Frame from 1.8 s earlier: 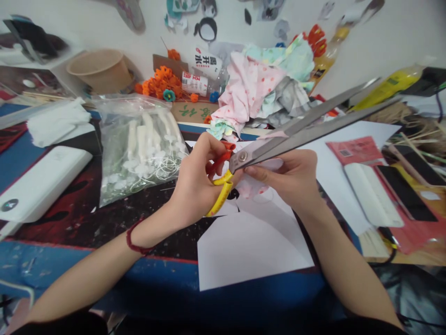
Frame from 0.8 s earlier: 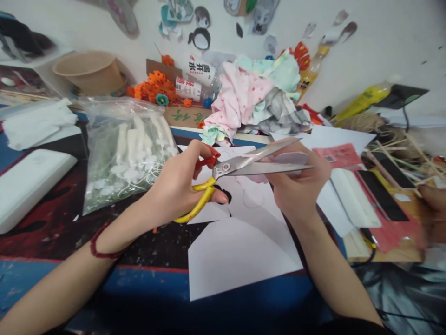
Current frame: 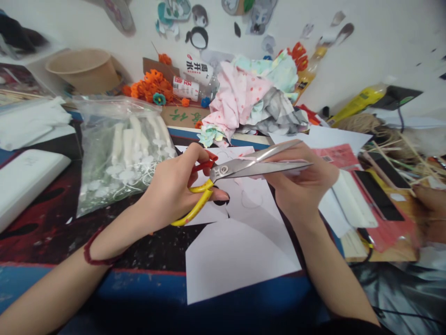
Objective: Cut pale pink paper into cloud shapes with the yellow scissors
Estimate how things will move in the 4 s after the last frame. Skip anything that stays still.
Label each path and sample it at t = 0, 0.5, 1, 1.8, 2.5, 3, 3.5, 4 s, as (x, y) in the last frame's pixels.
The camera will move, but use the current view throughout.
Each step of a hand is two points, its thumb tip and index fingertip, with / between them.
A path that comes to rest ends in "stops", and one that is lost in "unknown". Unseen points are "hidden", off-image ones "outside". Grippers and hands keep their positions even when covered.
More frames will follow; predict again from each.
scissors with yellow and red handles: (225, 170) (226, 171) (226, 171) (219, 164) (224, 148) (221, 146) (218, 151) (214, 153)
pale pink paper cloud with patterned fabric backing: (280, 167) (282, 169) (281, 169) (275, 166) (251, 174) (247, 178) (241, 176) (241, 186)
left hand: (234, 193)/(205, 169) (230, 192)/(205, 171) (230, 196)/(205, 169) (221, 188)/(199, 161) (239, 182)/(214, 161) (237, 178)/(211, 163) (232, 184)/(208, 165) (233, 180)/(209, 165)
right hand: (260, 166)/(268, 163) (258, 168)/(269, 163) (258, 168)/(268, 165) (258, 166)/(268, 162) (238, 174)/(239, 174) (263, 144)/(255, 162) (233, 175)/(231, 170) (230, 187)/(234, 190)

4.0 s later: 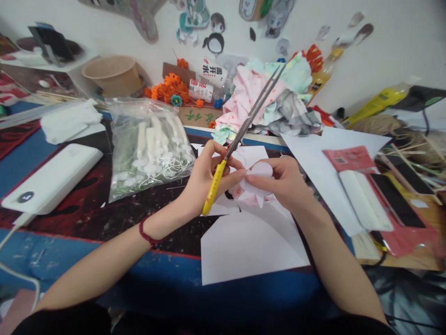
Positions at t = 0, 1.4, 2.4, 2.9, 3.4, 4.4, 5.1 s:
scissors with yellow and red handles: (232, 149) (232, 156) (246, 170) (246, 171) (247, 171) (246, 173) (246, 174)
pale pink paper cloud with patterned fabric backing: (255, 180) (289, 161) (300, 162) stops
left hand: (248, 174)/(226, 160) (232, 182)/(218, 156) (252, 187)/(229, 170) (253, 185)/(229, 169) (252, 185)/(229, 170) stops
right hand: (246, 180)/(249, 183) (273, 157)/(277, 166) (275, 157)/(276, 154) (272, 163)/(279, 155) (272, 163)/(280, 154) (277, 165)/(283, 160) (278, 166)/(285, 162)

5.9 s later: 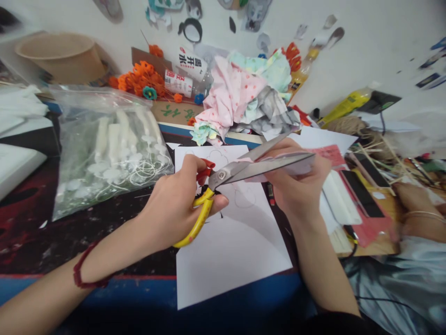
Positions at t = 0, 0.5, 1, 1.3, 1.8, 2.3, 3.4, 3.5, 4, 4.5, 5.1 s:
scissors with yellow and red handles: (224, 175) (226, 178) (227, 178) (226, 178) (227, 178) (227, 180) (208, 155) (207, 153) (204, 149) (194, 77) hidden
pale pink paper cloud with patterned fabric backing: (286, 165) (286, 166) (286, 165) (284, 164) (283, 166) (283, 167) (273, 166) (265, 168) (242, 174) (237, 136) outside
left hand: (223, 193)/(205, 172) (227, 196)/(209, 179) (228, 196)/(208, 180) (229, 196)/(207, 181) (232, 199)/(207, 178) (231, 199)/(208, 179) (216, 175)/(198, 173) (222, 175)/(201, 172) (226, 175)/(202, 161) (222, 108)/(192, 103) unknown
right hand: (259, 167)/(265, 162) (255, 168)/(264, 165) (257, 167)/(262, 166) (258, 168)/(261, 165) (255, 170)/(259, 168) (258, 175)/(262, 170) (253, 169)/(255, 168) (250, 167)/(251, 169) (230, 176)/(234, 185) (234, 135)/(235, 143) outside

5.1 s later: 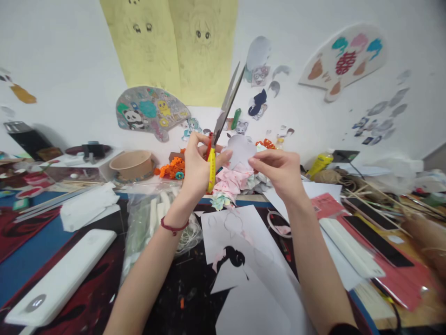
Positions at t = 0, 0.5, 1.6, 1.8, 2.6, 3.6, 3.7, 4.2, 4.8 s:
scissors with yellow and red handles: (217, 131) (226, 135) (207, 136) (220, 140) (237, 151) (241, 157) (241, 154) (237, 153) (241, 155)
pale pink paper cloud with patterned fabric backing: (241, 153) (251, 159) (260, 163) (258, 163) (265, 169) (264, 172) (264, 172) (265, 165) (266, 162)
left hand: (239, 154)/(210, 146) (248, 161)/(218, 149) (235, 151)/(210, 147) (244, 161)/(217, 151) (257, 177)/(225, 161) (255, 177)/(227, 161) (256, 177)/(227, 162) (254, 173)/(226, 161) (258, 177)/(231, 162)
right hand: (250, 161)/(252, 160) (260, 161)/(261, 162) (266, 162)/(270, 170) (265, 163)/(268, 169) (253, 174)/(261, 183) (252, 177)/(262, 185) (251, 177)/(263, 187) (254, 173)/(261, 179) (257, 175)/(270, 183)

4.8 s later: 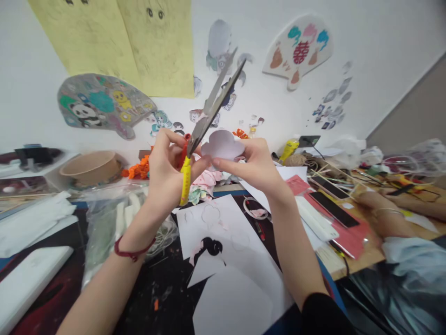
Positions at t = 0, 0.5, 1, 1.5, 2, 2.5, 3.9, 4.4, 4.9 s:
scissors with yellow and red handles: (194, 141) (183, 134) (191, 140) (186, 151) (187, 161) (188, 152) (122, 140) (124, 143) (132, 144)
pale pink paper cloud with patterned fabric backing: (222, 147) (218, 142) (222, 146) (294, 118) (285, 118) (280, 119) (199, 141) (197, 136) (202, 140)
left hand: (216, 163)/(186, 150) (212, 161)/(178, 149) (215, 161)/(184, 152) (178, 158)/(170, 144) (172, 158)/(168, 149) (188, 160)/(180, 152) (181, 145)/(149, 144) (181, 149)/(151, 141) (185, 151)/(153, 146)
right hand: (215, 161)/(230, 169) (209, 162)/(217, 165) (212, 159)/(218, 162) (276, 128)/(281, 133) (270, 129)/(275, 134) (264, 130)/(270, 139) (198, 170)/(202, 171) (196, 165)/(197, 157) (197, 159)/(202, 163)

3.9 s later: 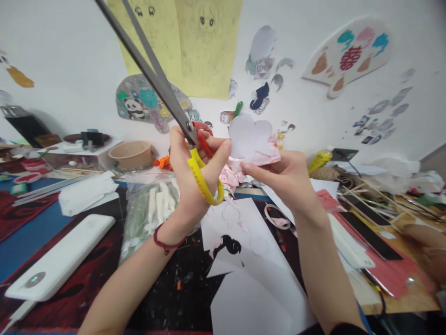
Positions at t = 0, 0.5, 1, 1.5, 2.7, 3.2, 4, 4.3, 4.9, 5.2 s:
scissors with yellow and red handles: (190, 131) (190, 134) (196, 136) (190, 138) (213, 140) (216, 140) (202, 135) (201, 135) (207, 134) (219, 134)
pale pink paper cloud with patterned fabric backing: (252, 140) (251, 135) (254, 139) (252, 140) (258, 152) (258, 150) (250, 148) (249, 145) (255, 148) (253, 153)
left hand: (236, 141)/(208, 138) (233, 145)/(210, 135) (239, 147)/(211, 139) (235, 144)/(205, 141) (245, 156)/(219, 147) (248, 156)/(220, 146) (238, 151)/(209, 142) (237, 148)/(209, 140) (247, 149)/(214, 142) (246, 154)/(218, 142)
right hand: (243, 167)/(245, 168) (244, 162)/(243, 154) (244, 157)/(245, 161) (240, 163)/(242, 171) (262, 158)/(266, 160) (254, 166)/(260, 170) (249, 180)/(247, 178) (245, 178)/(243, 171) (250, 161)/(252, 165) (251, 161)/(255, 169)

